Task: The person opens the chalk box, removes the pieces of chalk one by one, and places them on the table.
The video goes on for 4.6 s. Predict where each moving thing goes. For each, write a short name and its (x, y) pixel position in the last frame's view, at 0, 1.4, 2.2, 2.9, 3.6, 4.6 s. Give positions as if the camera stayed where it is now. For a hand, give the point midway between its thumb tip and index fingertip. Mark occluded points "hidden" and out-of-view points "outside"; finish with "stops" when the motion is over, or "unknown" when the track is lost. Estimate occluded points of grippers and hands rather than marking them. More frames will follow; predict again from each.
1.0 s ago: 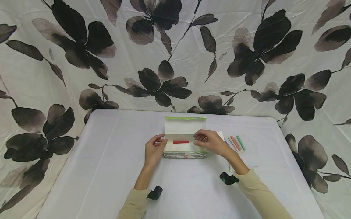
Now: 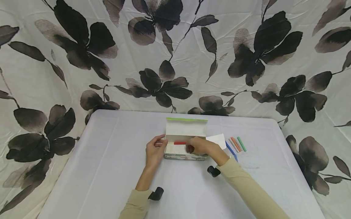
black chalk stick: hidden (195, 141) (212, 139) (229, 143) (240, 155) (240, 163)
right hand: (185, 152) (187, 134) (208, 129) (225, 134) (234, 146) (234, 153)

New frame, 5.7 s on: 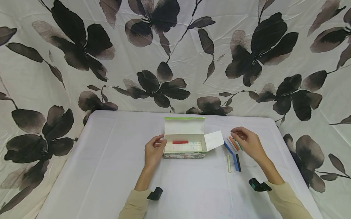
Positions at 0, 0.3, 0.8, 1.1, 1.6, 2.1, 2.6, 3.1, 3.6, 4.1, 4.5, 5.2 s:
red chalk stick: (180, 142) (180, 142) (180, 142) (180, 142) (180, 142) (180, 142) (179, 144) (179, 145) (178, 149) (179, 149) (183, 144) (200, 137)
right hand: (225, 133) (218, 129) (203, 130) (194, 133) (183, 140) (179, 142) (179, 145) (178, 145) (175, 150) (176, 149) (180, 145) (194, 138)

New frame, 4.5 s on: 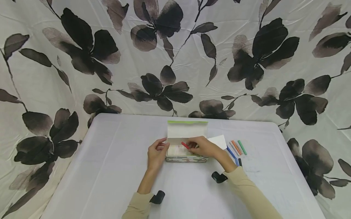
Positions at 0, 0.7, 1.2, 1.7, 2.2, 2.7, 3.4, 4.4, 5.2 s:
red chalk stick: (186, 146) (203, 139) (220, 135) (235, 142) (243, 153) (246, 163) stops
right hand: (183, 148) (197, 141) (214, 137) (229, 143) (236, 153) (240, 163) (239, 160) (230, 137) (204, 129)

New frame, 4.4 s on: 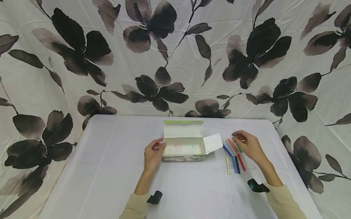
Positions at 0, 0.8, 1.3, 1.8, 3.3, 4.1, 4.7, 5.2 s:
red chalk stick: hidden hidden hidden hidden hidden (174, 154) (184, 144) (199, 138)
right hand: (227, 136) (201, 129) (185, 141) (178, 151) (170, 155) (173, 153) (182, 146) (195, 140)

